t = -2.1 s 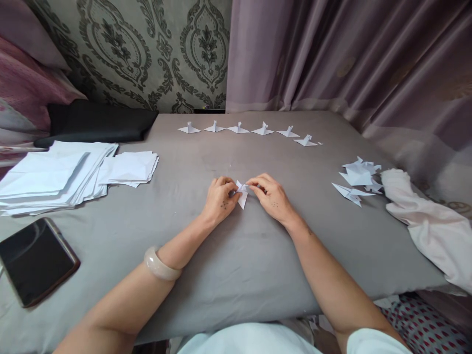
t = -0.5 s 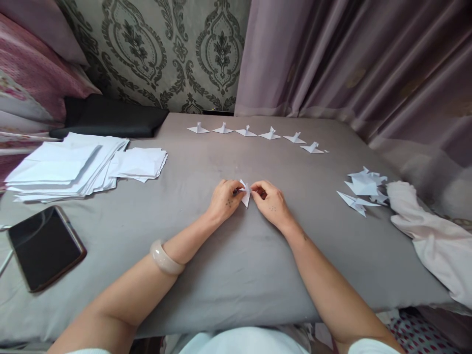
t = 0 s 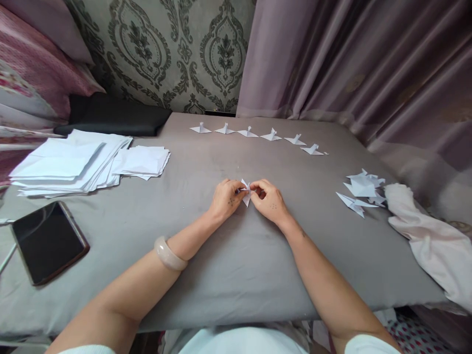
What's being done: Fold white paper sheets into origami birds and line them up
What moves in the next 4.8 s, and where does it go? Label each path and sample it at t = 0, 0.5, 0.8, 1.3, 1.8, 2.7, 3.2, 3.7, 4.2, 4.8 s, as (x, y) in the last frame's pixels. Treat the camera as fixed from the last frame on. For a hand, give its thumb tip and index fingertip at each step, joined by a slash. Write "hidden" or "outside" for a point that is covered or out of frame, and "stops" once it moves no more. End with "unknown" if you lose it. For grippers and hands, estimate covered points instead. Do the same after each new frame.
white origami bird: (246, 193) (247, 193) (247, 194) (247, 195) (246, 195) (245, 185) (242, 184) (259, 167) (283, 148) (284, 146)
left hand: (246, 192)/(247, 190) (245, 191)/(249, 190) (246, 192)/(250, 189) (248, 191)/(251, 190) (247, 189)/(249, 191) (244, 189)/(242, 192) (229, 190)/(238, 186) (232, 187)/(237, 186) stops
right hand: (253, 192)/(249, 190) (250, 188)/(248, 191) (250, 188)/(252, 194) (253, 188)/(255, 192) (256, 187)/(257, 192) (260, 188)/(257, 190) (242, 191)/(244, 191) (267, 170)/(265, 173) (291, 151)/(289, 152) (290, 149)/(289, 149)

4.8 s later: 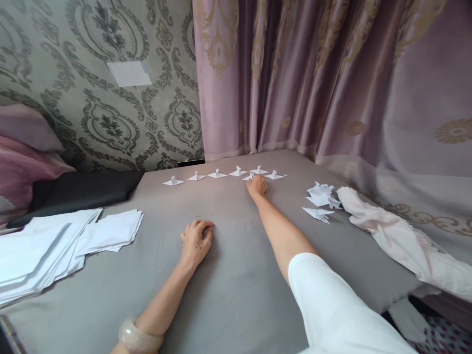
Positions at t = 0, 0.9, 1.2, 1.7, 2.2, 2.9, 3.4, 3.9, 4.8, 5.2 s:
small white paper sheet: (110, 230) (110, 230) (110, 230) (110, 230) (113, 229) (112, 231) (59, 219) (219, 239) (216, 229) (216, 225)
left hand: (208, 229)/(214, 227) (170, 225)/(169, 223) (87, 228)/(86, 228) (124, 232)/(107, 222) (129, 236)/(105, 223) (109, 238)/(114, 234) (67, 226)/(74, 221) (220, 234)/(218, 237) (198, 228)/(195, 219) (210, 243)/(218, 232)
right hand: (253, 180)/(253, 180) (237, 222)/(233, 221) (236, 221)/(232, 220) (234, 221)/(231, 220) (234, 221)/(231, 220) (234, 221)/(231, 220) (235, 221)/(231, 219) (227, 224)/(228, 220) (232, 230)/(227, 225) (232, 227)/(229, 229)

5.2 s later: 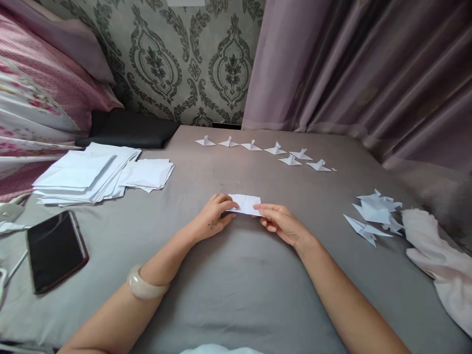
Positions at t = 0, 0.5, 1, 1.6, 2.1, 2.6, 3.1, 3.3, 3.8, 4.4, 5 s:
small white paper sheet: (244, 205) (242, 207) (240, 206) (242, 206) (239, 207) (242, 206) (235, 198) (237, 204) (242, 209) stops
left hand: (230, 216)/(241, 209) (235, 211)/(230, 216) (231, 208)/(224, 214) (234, 212)/(236, 211) (229, 231)/(230, 233) (246, 217)/(242, 208) (229, 193)/(231, 193) (235, 200)/(232, 196) (228, 218)/(238, 214) (238, 209)/(234, 214) (237, 211)/(232, 210)
right hand: (258, 210)/(253, 210) (256, 209)/(256, 214) (254, 207)/(260, 214) (254, 211)/(246, 211) (258, 218)/(253, 215) (263, 207)/(260, 212) (267, 204)/(263, 198) (258, 212)/(252, 195) (251, 218)/(246, 217) (249, 209)/(254, 217) (248, 210)/(254, 215)

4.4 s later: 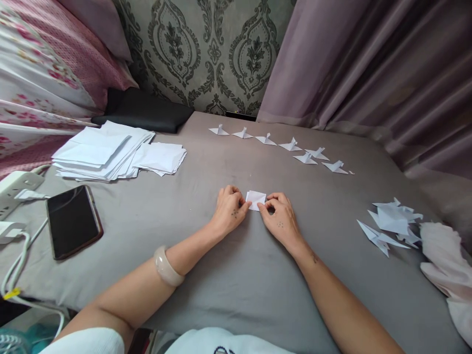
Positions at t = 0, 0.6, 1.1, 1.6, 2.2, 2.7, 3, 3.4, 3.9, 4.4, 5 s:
left hand: (249, 202)/(244, 207) (247, 204)/(243, 203) (248, 205)/(252, 203) (247, 206)/(252, 203) (246, 204)/(249, 199) (248, 203)/(247, 202) (252, 201)/(249, 198) (255, 206)/(252, 202) (244, 205)/(251, 200) (247, 204)/(252, 204) (250, 202)/(250, 205)
right hand: (260, 204)/(264, 212) (258, 204)/(264, 210) (259, 206)/(250, 204) (263, 210)/(247, 201) (263, 208)/(254, 205) (269, 207)/(269, 190) (270, 202)/(276, 188) (265, 207)/(277, 185) (266, 206)/(262, 202) (267, 209)/(260, 202) (265, 207)/(261, 207)

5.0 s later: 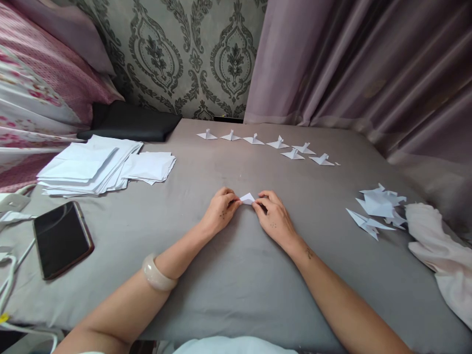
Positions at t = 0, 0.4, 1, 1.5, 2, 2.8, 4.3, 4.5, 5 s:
left hand: (241, 201)/(241, 205) (242, 198)/(241, 203) (245, 197)/(237, 202) (244, 197)/(237, 203) (246, 198)/(234, 202) (242, 199)/(244, 203) (242, 199)/(239, 200) (240, 196)/(238, 196) (246, 202)/(247, 203)

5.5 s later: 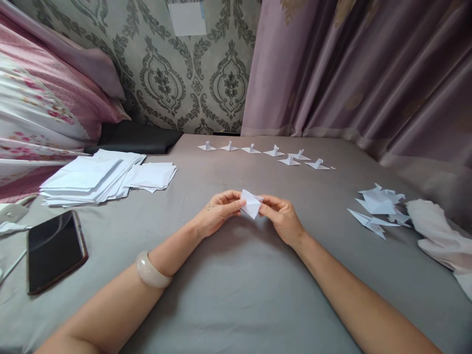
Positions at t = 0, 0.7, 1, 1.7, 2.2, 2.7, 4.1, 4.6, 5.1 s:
small white paper sheet: (251, 204) (245, 216) (243, 224) (240, 206) (239, 207) (234, 202) (237, 199) stops
left hand: (246, 202)/(247, 201) (245, 201)/(250, 204) (243, 219)/(254, 214) (246, 198)/(241, 196) (241, 201)/(236, 196) (237, 200)/(231, 192) (238, 209)/(235, 212) (237, 206)/(234, 209) (236, 207)/(233, 209)
right hand: (257, 205)/(252, 205) (252, 214)/(259, 218) (255, 216)/(258, 217) (247, 205)/(249, 206) (261, 202)/(255, 195) (253, 217)/(242, 214) (251, 212)/(247, 214) (251, 209)/(251, 213) (253, 208)/(256, 212)

